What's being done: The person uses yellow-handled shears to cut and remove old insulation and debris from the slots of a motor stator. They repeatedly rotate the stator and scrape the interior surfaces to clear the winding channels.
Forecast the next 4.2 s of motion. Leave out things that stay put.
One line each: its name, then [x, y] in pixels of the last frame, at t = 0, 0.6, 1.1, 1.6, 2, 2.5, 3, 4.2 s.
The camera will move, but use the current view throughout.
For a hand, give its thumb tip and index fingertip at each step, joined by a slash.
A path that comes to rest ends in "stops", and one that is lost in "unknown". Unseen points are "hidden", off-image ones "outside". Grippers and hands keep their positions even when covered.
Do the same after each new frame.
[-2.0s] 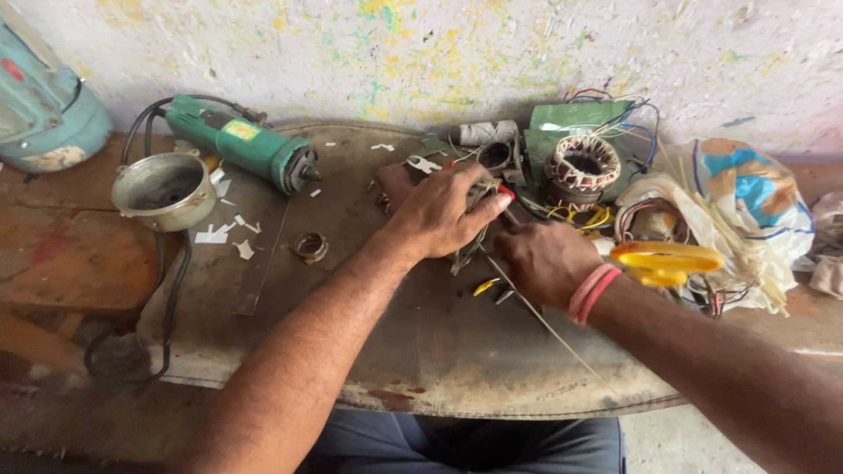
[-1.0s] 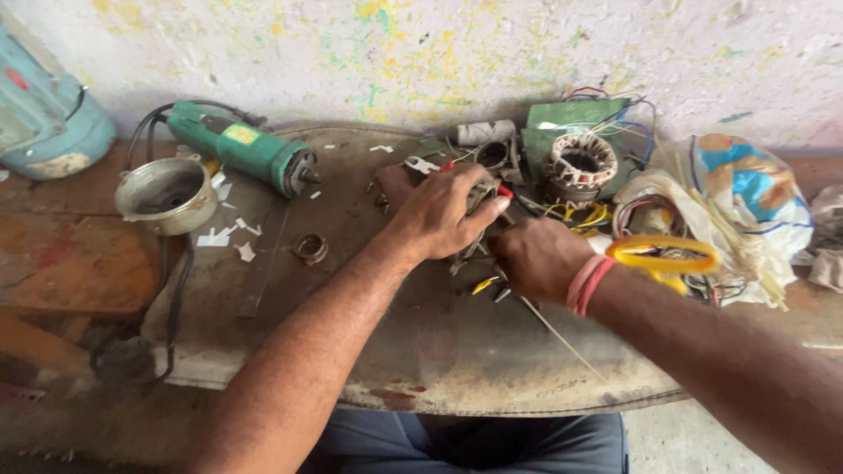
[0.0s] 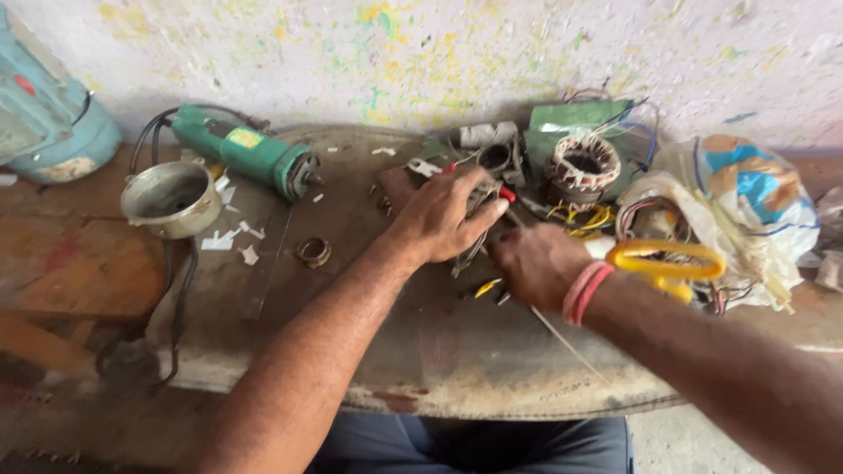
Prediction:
yellow-handled shears: [614, 258] [623, 265] [650, 298] [661, 285] [682, 269] [670, 272] [667, 278] [587, 229]
shallow round metal motor end cover: [474, 221] [472, 224] [480, 242] [440, 206] [469, 204] [463, 208] [455, 212] [454, 214]
left hand: [504, 205]/[487, 174] [496, 207]/[484, 176] [461, 267]/[503, 235] [446, 202]/[429, 166] [473, 203]/[457, 163] [468, 197]/[452, 169] [448, 196]/[445, 178] [454, 215]/[438, 170]
right hand: [511, 262]/[516, 260] [509, 262]/[512, 255] [555, 264]/[554, 250] [556, 241]/[560, 235] [546, 211]/[567, 212] [521, 246]/[560, 235] [541, 269]/[528, 238] [494, 240]/[486, 229]

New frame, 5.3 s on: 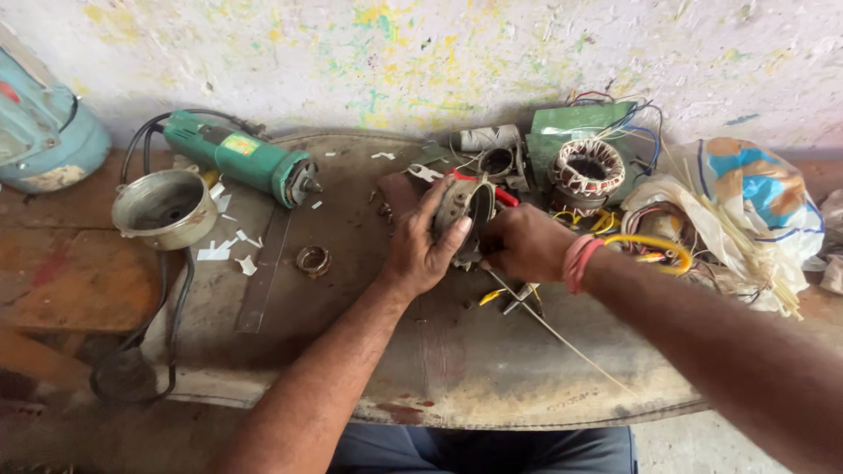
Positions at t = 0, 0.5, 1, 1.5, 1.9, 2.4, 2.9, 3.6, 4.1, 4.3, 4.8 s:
yellow-handled shears: [606, 244] [624, 237] [611, 265] [615, 277] [612, 275] [630, 266] [662, 269] [690, 301] [611, 284] [618, 271] [637, 264]
shallow round metal motor end cover: [465, 219] [476, 217] [477, 210] [480, 214] [477, 213] [477, 217] [453, 245] [471, 227] [485, 221] stops
left hand: [468, 219]/[452, 173] [472, 218]/[458, 175] [475, 215]/[459, 167] [477, 218]/[461, 171] [474, 216]/[456, 169] [477, 220]/[460, 172] [467, 249]/[451, 207] [488, 220]/[483, 197] [505, 191]/[496, 192] [505, 194]/[500, 191] [488, 188]/[477, 165]
right hand: [494, 255]/[492, 248] [508, 246]/[510, 233] [500, 254]/[495, 238] [494, 262]/[493, 247] [492, 264]/[492, 245] [487, 260]/[497, 255] [533, 235]/[571, 233] [557, 249]/[544, 233] [505, 253]/[502, 240] [494, 254]/[500, 241] [523, 226]/[518, 217]

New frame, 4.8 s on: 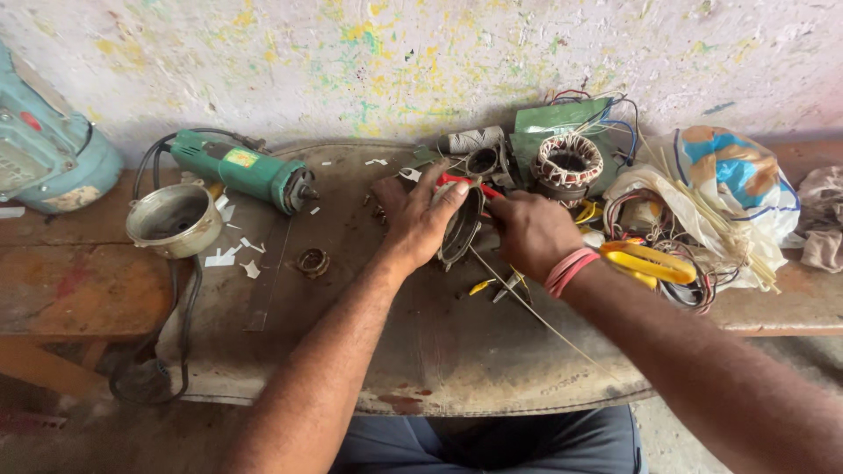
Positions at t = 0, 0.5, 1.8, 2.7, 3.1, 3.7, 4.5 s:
yellow-handled shears: [601, 252] [573, 258] [566, 237] [565, 272] [568, 259] [561, 262] [558, 261]
shallow round metal motor end cover: [460, 221] [449, 207] [448, 212] [457, 211] stops
left hand: [461, 189]/[452, 170] [455, 194]/[468, 181] [450, 191]/[466, 181] [449, 201]/[466, 183] [445, 204]/[461, 182] stops
right hand: [497, 223]/[492, 215] [479, 240]/[476, 229] [478, 240]/[474, 228] [471, 258]/[471, 247] [463, 273]/[467, 244] [461, 269]/[462, 246] [461, 265]/[463, 250]

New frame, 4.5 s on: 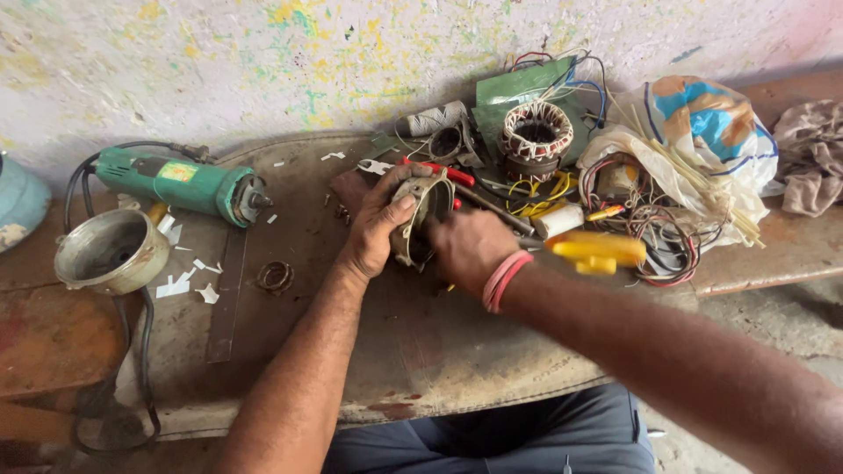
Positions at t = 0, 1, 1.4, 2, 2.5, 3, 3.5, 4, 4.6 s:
yellow-handled shears: [545, 245] [613, 258] [636, 267] [518, 221] [499, 321] [556, 282] [543, 367] [498, 88] [472, 160]
shallow round metal motor end cover: [424, 221] [407, 232] [428, 243] [422, 248] stops
left hand: [413, 202]/[428, 177] [397, 245]/[390, 189] [397, 219]/[398, 194] [485, 243]/[486, 226] [420, 295]/[420, 295] [231, 323]/[222, 273] [434, 302]/[439, 284] [441, 165]/[435, 165] [390, 221]/[382, 211]
right hand: [442, 260]/[442, 244] [594, 151]/[602, 176] [565, 138]/[606, 164] [489, 241]/[528, 216] [503, 337]/[477, 302] [536, 284]/[502, 230] [513, 361]/[459, 316] [440, 133]/[439, 126] [442, 196]/[435, 184]

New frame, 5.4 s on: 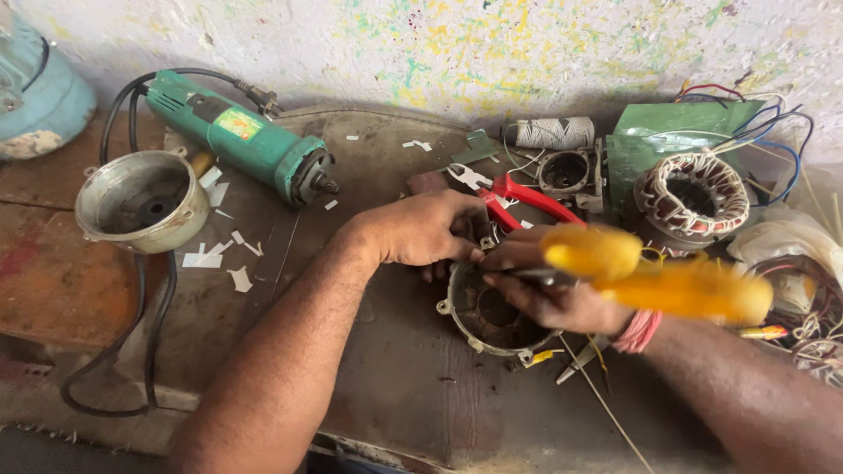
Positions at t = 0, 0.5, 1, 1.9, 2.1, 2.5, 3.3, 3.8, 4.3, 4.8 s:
yellow-handled shears: [560, 275] [552, 246] [533, 265] [514, 262] [524, 235] [542, 263] [572, 229] [561, 237] [562, 248] [555, 266]
left hand: [479, 259]/[488, 239] [478, 252]/[484, 241] [471, 252]/[482, 244] [474, 248]/[479, 247] [471, 241]/[484, 241] [475, 246]/[478, 244] stops
right hand: [501, 284]/[496, 270] [486, 265]/[489, 255] [475, 280]/[476, 271] [465, 277]/[472, 261] [474, 268]/[481, 250] [491, 285]/[485, 270] [502, 274]/[502, 270] [495, 271]/[496, 263] [505, 286]/[510, 282] [492, 285]/[494, 279]

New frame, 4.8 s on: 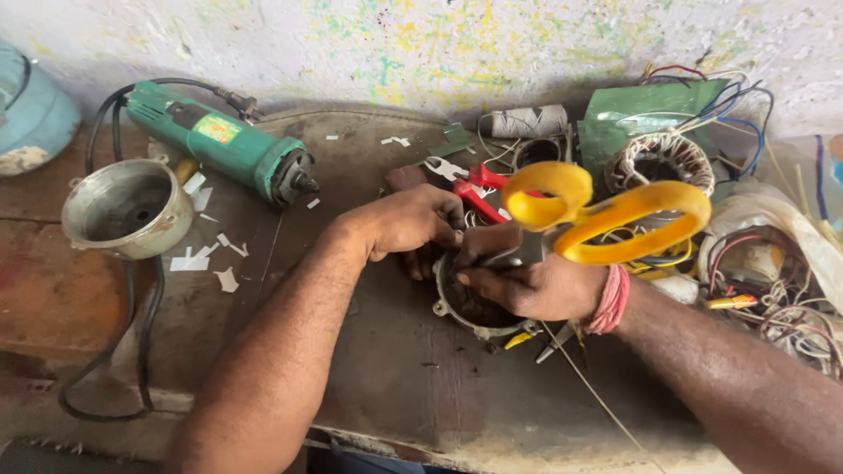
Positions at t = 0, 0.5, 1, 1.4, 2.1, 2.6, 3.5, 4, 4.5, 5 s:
yellow-handled shears: [529, 250] [531, 231] [529, 218] [515, 256] [779, 102] [747, 115] [560, 220] [516, 229] [525, 226] [552, 286]
shallow round metal motor end cover: [482, 290] [485, 289] [484, 284] [476, 287] [492, 216] [506, 278] [454, 233] [437, 229] [444, 220] [460, 220]
left hand: [460, 238]/[463, 239] [459, 239]/[463, 238] [456, 238]/[463, 238] [458, 236]/[463, 235] [461, 268]/[444, 259] [474, 306]/[449, 291] [428, 218]/[425, 198] [422, 218]/[413, 191] [425, 213]/[424, 191] [426, 231]/[429, 195]
right hand: [470, 272]/[473, 267] [475, 267]/[474, 258] [469, 267]/[465, 261] [465, 266]/[466, 261] [666, 101]/[659, 106] [629, 118]/[627, 122] [508, 250]/[499, 232] [479, 257]/[472, 238] [489, 244]/[482, 225] [504, 273]/[502, 261]

